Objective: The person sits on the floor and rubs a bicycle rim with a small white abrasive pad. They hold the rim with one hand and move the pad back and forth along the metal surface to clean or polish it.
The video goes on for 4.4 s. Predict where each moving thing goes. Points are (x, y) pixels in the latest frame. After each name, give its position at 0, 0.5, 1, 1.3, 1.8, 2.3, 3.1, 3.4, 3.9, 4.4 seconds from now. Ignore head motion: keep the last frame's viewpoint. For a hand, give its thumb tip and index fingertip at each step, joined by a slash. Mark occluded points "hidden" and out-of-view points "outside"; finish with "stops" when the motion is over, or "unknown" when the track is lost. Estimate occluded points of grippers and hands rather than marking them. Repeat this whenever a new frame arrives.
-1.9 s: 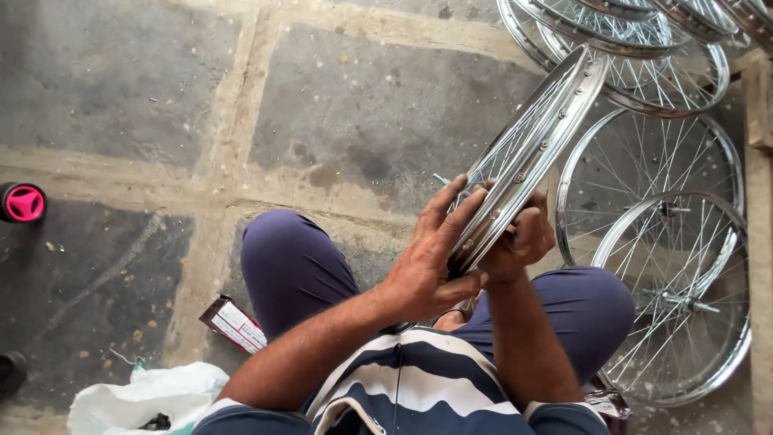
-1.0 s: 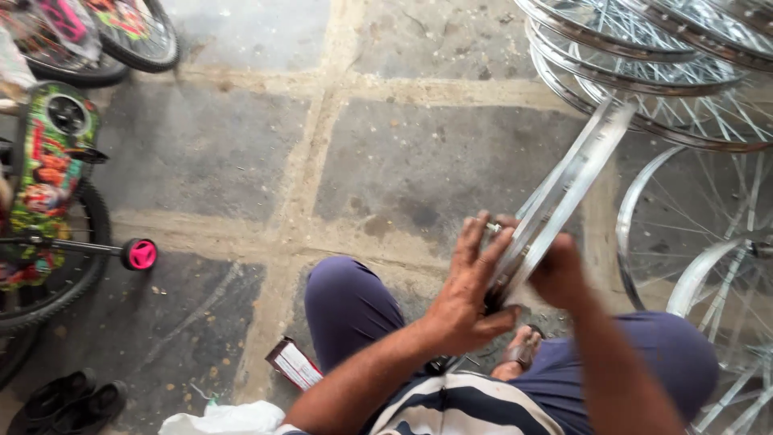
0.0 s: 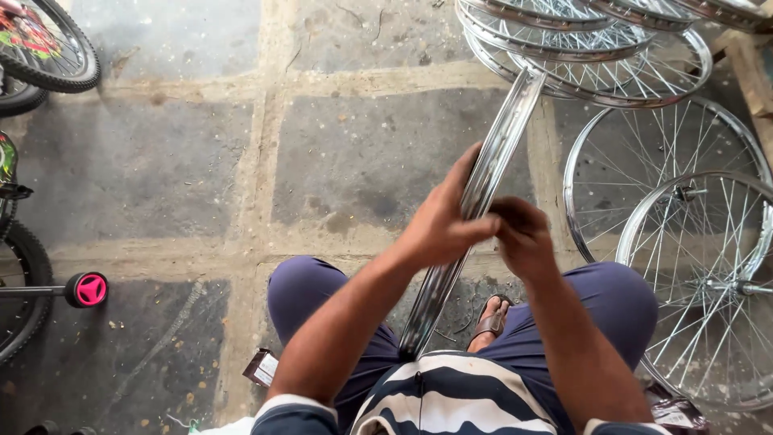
chrome spoked bicycle wheel rim: (476, 199) (492, 175) (491, 175) (489, 179) (494, 180) (488, 186) (487, 186) stops
small silvery-white pad: (497, 226) (493, 233) (489, 239) hidden hidden hidden hidden hidden (484, 241) hidden
left hand: (492, 223)/(474, 140) (465, 283)/(440, 200) (469, 288)/(449, 205) (471, 289)/(445, 205) (464, 289)/(450, 208) (477, 290)/(451, 207) (472, 285)/(452, 203) (470, 282)/(444, 205) (473, 289)/(447, 208) (476, 290)/(448, 212)
right hand: (494, 216)/(488, 199) (480, 232)/(473, 214) (491, 238)/(488, 214) (466, 232)/(478, 206) (461, 247)/(455, 218) (472, 252)/(475, 233) (454, 230)/(456, 206) (472, 245)/(460, 225) (486, 240)/(481, 214) (456, 248)/(447, 227)

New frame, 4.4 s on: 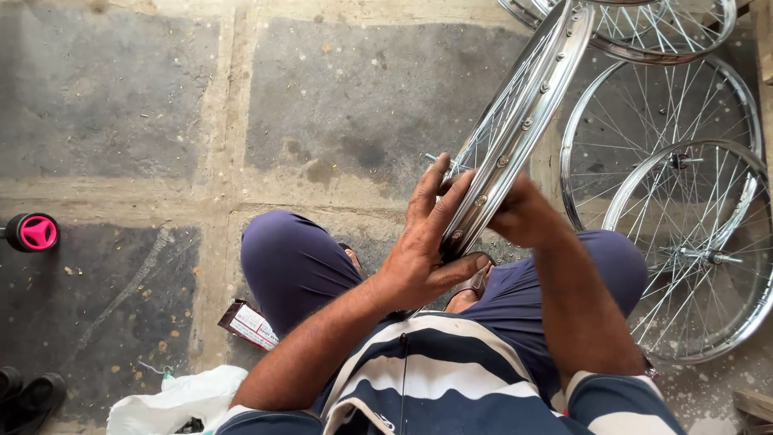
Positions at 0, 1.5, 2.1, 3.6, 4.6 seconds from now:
small silvery-white pad: hidden hidden (502, 206) (518, 187) hidden
left hand: (486, 265)/(465, 177) (481, 263)/(458, 175) (484, 267)/(460, 177) (513, 253)/(482, 143) (497, 239)/(488, 131)
right hand: (466, 217)/(458, 193) (463, 195)/(492, 179) (472, 211)/(478, 179) (507, 196)/(516, 167) (507, 180)/(495, 151)

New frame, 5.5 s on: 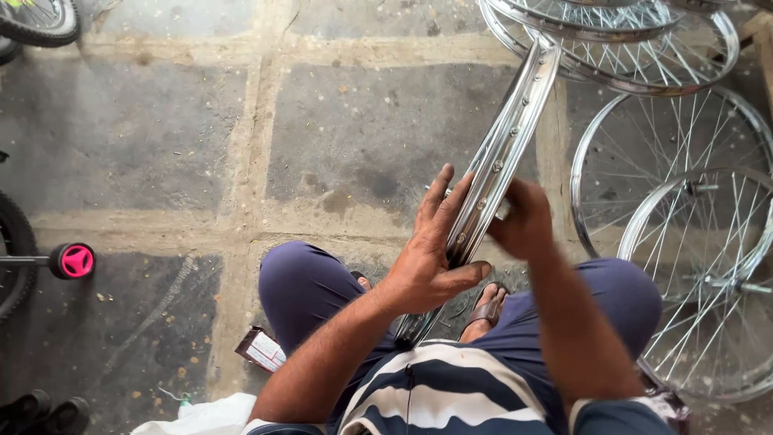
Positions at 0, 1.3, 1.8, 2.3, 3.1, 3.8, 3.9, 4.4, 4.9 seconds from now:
chrome spoked bicycle wheel rim: (493, 175) (494, 171) (492, 168) (491, 168) (488, 171) (501, 180) (505, 179) (504, 200) (484, 191)
left hand: (488, 273)/(467, 175) (488, 275)/(463, 180) (479, 273)/(462, 182) (495, 253)/(459, 157) (465, 267)/(446, 185) (481, 272)/(471, 180) (488, 272)/(470, 184) (486, 208)/(511, 208) (446, 196)/(481, 208)
right hand: (469, 207)/(474, 189) (480, 214)/(486, 181) (463, 221)/(469, 196) (482, 222)/(488, 186) (493, 223)/(499, 203) (502, 218)/(504, 180) (494, 215)/(496, 183) (502, 237)/(503, 209) (471, 231)/(488, 212)

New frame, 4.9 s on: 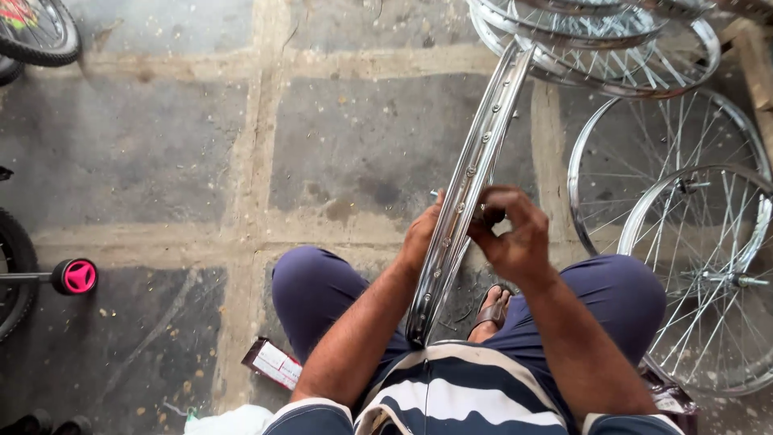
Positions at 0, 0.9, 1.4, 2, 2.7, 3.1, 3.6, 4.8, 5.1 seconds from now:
chrome spoked bicycle wheel rim: (471, 187) (468, 198) (480, 189) (493, 196) (491, 193) (496, 179) (491, 181) (497, 173) (498, 177)
small silvery-white pad: hidden (480, 235) (497, 231) (516, 227) hidden hidden hidden hidden hidden
left hand: (435, 194)/(469, 206) (450, 215)/(472, 214) (452, 216)/(477, 218) (500, 214)/(494, 137) (483, 259)/(444, 190) (491, 270)/(446, 190) (484, 276)/(440, 196) (478, 284)/(456, 206) (482, 285)/(456, 205)
right hand: (461, 225)/(477, 206) (456, 235)/(451, 204) (468, 245)/(464, 207) (487, 225)/(507, 196) (472, 213)/(477, 189) (501, 217)/(500, 196) (481, 236)/(465, 211) (461, 213)/(470, 189) (479, 220)/(471, 193)

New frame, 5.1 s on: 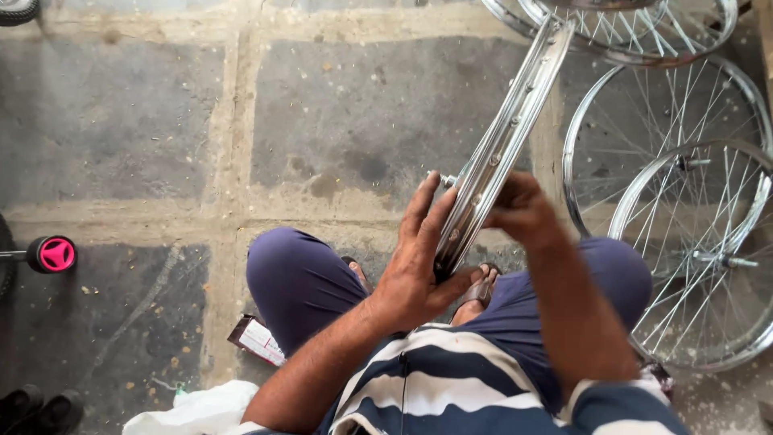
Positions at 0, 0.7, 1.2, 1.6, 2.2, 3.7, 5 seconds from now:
chrome spoked bicycle wheel rim: (498, 160) (497, 159) (499, 161) (493, 164) (477, 177) (524, 184) (518, 182)
left hand: (477, 279)/(449, 193) (477, 273)/(451, 193) (474, 274)/(449, 194) (472, 275)/(443, 195) (490, 209)/(479, 103) (487, 202)/(512, 210) (479, 205)/(505, 211)
right hand: (476, 207)/(468, 177) (479, 195)/(484, 163) (453, 203)/(461, 176) (464, 196)/(484, 172) (515, 193)/(521, 177) (499, 205)/(521, 202) (485, 210)/(506, 205)

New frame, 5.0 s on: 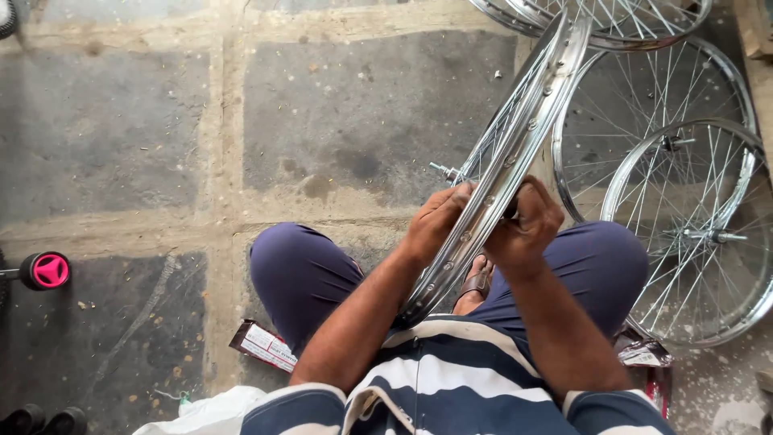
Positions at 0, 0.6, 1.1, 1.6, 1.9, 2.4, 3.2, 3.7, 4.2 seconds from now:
chrome spoked bicycle wheel rim: (505, 167) (520, 163) (502, 177) (498, 172) (505, 169) (510, 172) (494, 152) (494, 159) (492, 151)
left hand: (467, 191)/(492, 196) (497, 181)/(511, 171) (480, 197)/(497, 200) (463, 200)/(490, 193) (467, 186)/(483, 176) (535, 200)/(523, 100) (474, 251)/(456, 167) (479, 261)/(461, 179) (473, 255)/(456, 171)
right hand: (473, 195)/(494, 189) (500, 191)/(535, 190) (497, 221)/(489, 182) (481, 215)/(486, 181) (477, 203)/(487, 173) (508, 208)/(501, 197) (472, 190)/(489, 182) (496, 212)/(473, 187) (461, 189)/(459, 160)

